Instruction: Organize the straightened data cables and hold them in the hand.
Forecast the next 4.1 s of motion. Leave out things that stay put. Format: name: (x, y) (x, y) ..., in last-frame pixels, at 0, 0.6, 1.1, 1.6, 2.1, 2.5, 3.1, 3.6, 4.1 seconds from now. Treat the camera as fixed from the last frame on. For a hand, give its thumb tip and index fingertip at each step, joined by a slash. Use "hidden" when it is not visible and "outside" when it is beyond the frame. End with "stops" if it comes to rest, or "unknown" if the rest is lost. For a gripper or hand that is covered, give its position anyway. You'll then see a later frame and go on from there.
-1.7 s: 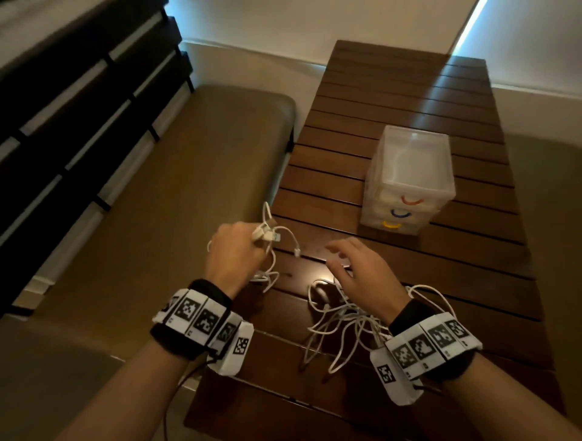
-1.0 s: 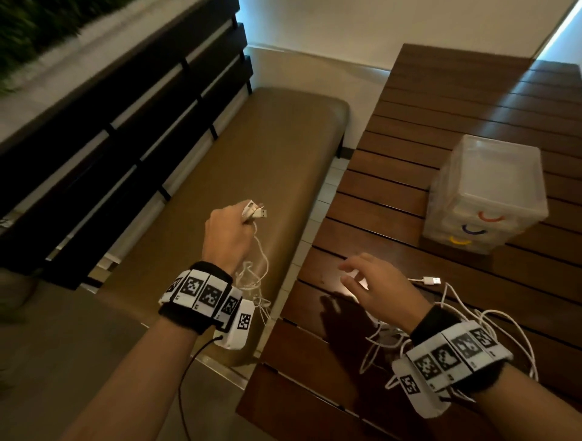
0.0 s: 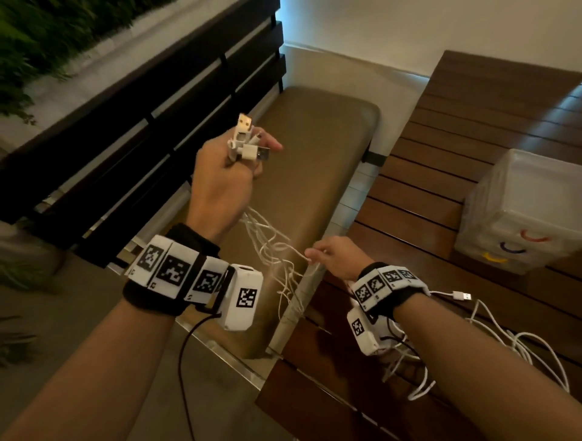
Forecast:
bundle of white data cables: (246, 155) (268, 154) (243, 145) (295, 177) (291, 172) (302, 264) (340, 144) (347, 164) (367, 104)
left hand: (252, 153)/(279, 149) (277, 153)/(304, 152) (250, 140)/(281, 140) (308, 176)/(328, 178) (305, 162)/(320, 177) (314, 164)/(334, 153) (337, 237)/(343, 226) (293, 271)/(292, 258) (349, 168)/(361, 154)
right hand: (302, 250)/(307, 265) (289, 258)/(282, 239) (301, 251)/(307, 232) (268, 240)/(293, 225) (269, 206)/(263, 203) (283, 215)/(280, 232) (293, 148)/(331, 178) (322, 55)/(367, 81) (323, 96)/(334, 148)

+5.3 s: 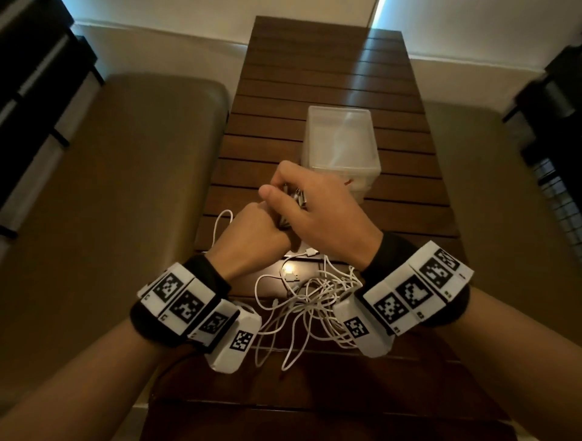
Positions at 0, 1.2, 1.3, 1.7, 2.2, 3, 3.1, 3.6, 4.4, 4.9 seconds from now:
bundle of white data cables: (293, 202) (268, 226) (269, 229) (257, 249) (128, 225) (225, 244) (198, 234) (284, 277) (221, 220) (282, 266)
white data cable: (309, 254) (305, 235) (305, 231) (296, 271) (210, 289) (266, 255) (254, 249) (296, 277) (274, 256) (298, 270)
left hand: (296, 232)/(297, 237) (291, 226)/(278, 246) (297, 231)/(291, 244) (276, 248)/(287, 248) (153, 209)/(188, 236) (225, 250)/(224, 260) (199, 235)/(198, 258) (270, 281)/(296, 257) (214, 229)/(232, 201) (271, 266)/(282, 274)
right hand: (265, 185)/(274, 195) (303, 234)/(306, 228) (300, 231)/(303, 229) (261, 245)/(252, 240) (208, 301)/(242, 311) (281, 261)/(304, 284) (289, 258)/(313, 281) (288, 272)/(299, 289) (304, 263)/(314, 288) (294, 274)/(317, 298)

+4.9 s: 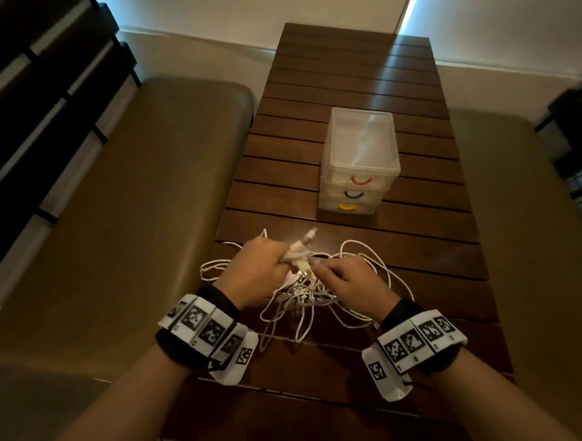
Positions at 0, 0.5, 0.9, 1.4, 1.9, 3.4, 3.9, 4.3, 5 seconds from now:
bundle of white data cables: (298, 256) (233, 217) (302, 264) (229, 214) (158, 215) (115, 201) (31, 165) (170, 211) (271, 237)
white data cable: (314, 261) (255, 260) (271, 244) (279, 234) (203, 257) hidden hidden hidden hidden
white data cable: hidden hidden hidden hidden hidden hidden hidden (266, 271) (290, 248)
left hand: (288, 255)/(297, 264) (230, 219)/(237, 216) (295, 269)/(292, 276) (226, 217)/(232, 232) (161, 218)/(170, 233) (130, 186)/(163, 210) (45, 151)/(85, 175) (178, 210)/(196, 225) (263, 241)/(279, 222)
right hand: (309, 264)/(330, 288) (317, 265)/(337, 289) (309, 269)/(323, 288) (317, 251)/(328, 275) (273, 245)/(269, 229) (184, 282)/(183, 258) (196, 266)/(198, 248) (271, 263)/(285, 265) (285, 253)/(289, 246)

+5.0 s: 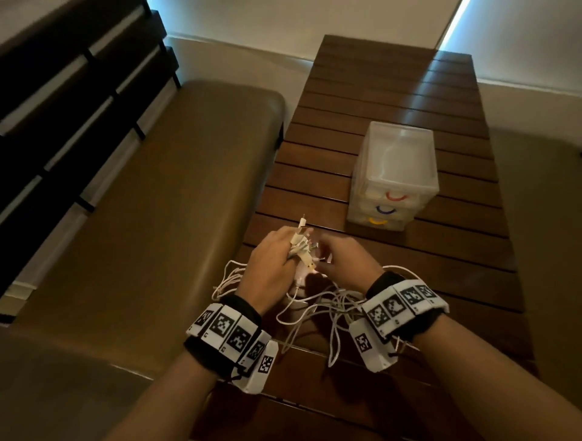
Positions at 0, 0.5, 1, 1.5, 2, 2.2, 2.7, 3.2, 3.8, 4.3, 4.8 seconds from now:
bundle of white data cables: (303, 247) (312, 243) (235, 205) (320, 255) (291, 218) (213, 173) (318, 252) (322, 282) (173, 205) (295, 247) (272, 261)
white data cable: (318, 259) (322, 260) (290, 263) (337, 273) (318, 242) (295, 215) (333, 271) (338, 273) (266, 229) (313, 176) (297, 264)
left hand: (295, 250)/(312, 233) (324, 247)/(336, 261) (257, 197)/(268, 224) (322, 258)/(336, 250) (293, 229)/(312, 230) (229, 173)/(250, 178) (309, 258)/(334, 234) (312, 286)/(309, 298) (194, 202)/(208, 212) (278, 249)/(306, 211) (261, 265)/(274, 265)
right hand: (312, 264)/(317, 257) (322, 282)/(313, 260) (313, 268)/(337, 286) (324, 257)/(334, 281) (317, 252)/(332, 278) (326, 260)/(350, 284) (330, 265)/(342, 291) (330, 266)/(339, 288) (327, 259)/(344, 282) (329, 249)/(327, 277) (301, 269)/(310, 278)

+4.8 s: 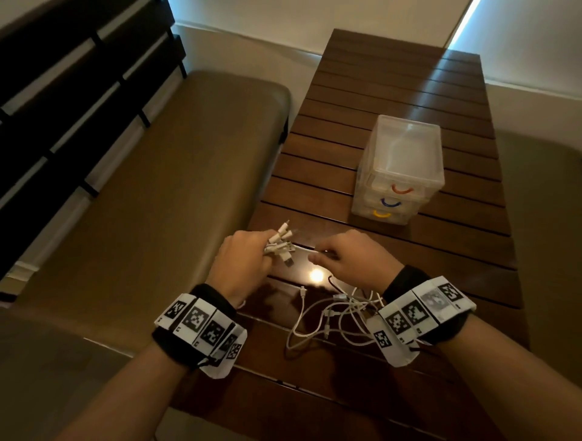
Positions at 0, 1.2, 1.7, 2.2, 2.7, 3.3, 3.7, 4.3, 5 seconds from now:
bundle of white data cables: (280, 245) (191, 213) (152, 179) (251, 221) (295, 237) (225, 192) (322, 237) (237, 200) (178, 219)
white data cable: (300, 314) (295, 307) (293, 322) (304, 293) (309, 318) (317, 249) (346, 248) (302, 223) hidden
left hand: (269, 249)/(282, 250) (191, 214)/(197, 226) (155, 182)/(167, 176) (259, 212)/(268, 243) (329, 244)/(321, 251) (242, 178)/(261, 201) (330, 239)/(337, 237) (250, 194)/(261, 211) (180, 227)/(199, 217)
right hand: (308, 254)/(316, 264) (289, 279)/(290, 283) (291, 296)/(310, 300) (302, 272)/(313, 285) (313, 252)/(299, 242) (350, 266)/(367, 290) (344, 250)/(352, 271) (338, 252)/(336, 267) (315, 263)/(310, 256)

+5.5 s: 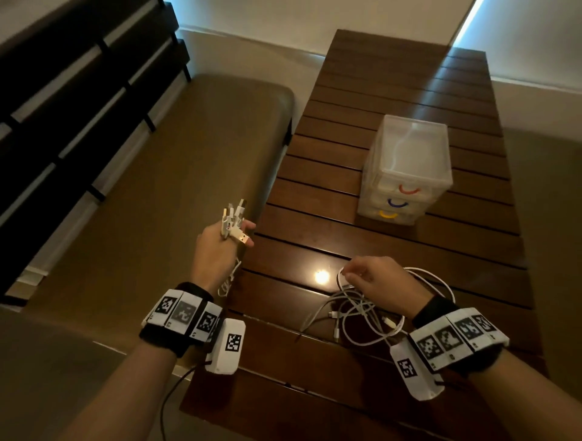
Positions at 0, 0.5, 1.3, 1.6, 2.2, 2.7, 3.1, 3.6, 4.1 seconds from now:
bundle of white data cables: (234, 225) (306, 253) (297, 232) (293, 233) (239, 203) (309, 242) (328, 274) (239, 203) (174, 178)
thin grey data cable: (314, 316) (317, 312) (330, 257) (322, 283) (312, 260) (352, 244) (360, 242) (311, 252) (292, 257)
left hand: (236, 225)/(255, 229) (305, 256)/(324, 258) (319, 229)/(328, 236) (326, 240)/(324, 232) (254, 195)/(265, 209) (342, 257)/(331, 248) (340, 276)/(336, 279) (261, 201)/(270, 203) (194, 176)/(207, 180)
right hand: (346, 272)/(340, 274) (340, 328)/(328, 319) (350, 220)/(339, 209) (322, 245)/(325, 217) (337, 277)/(350, 299) (337, 264)/(341, 283) (330, 281)/(330, 290) (339, 279)/(356, 304) (350, 270)/(369, 295)

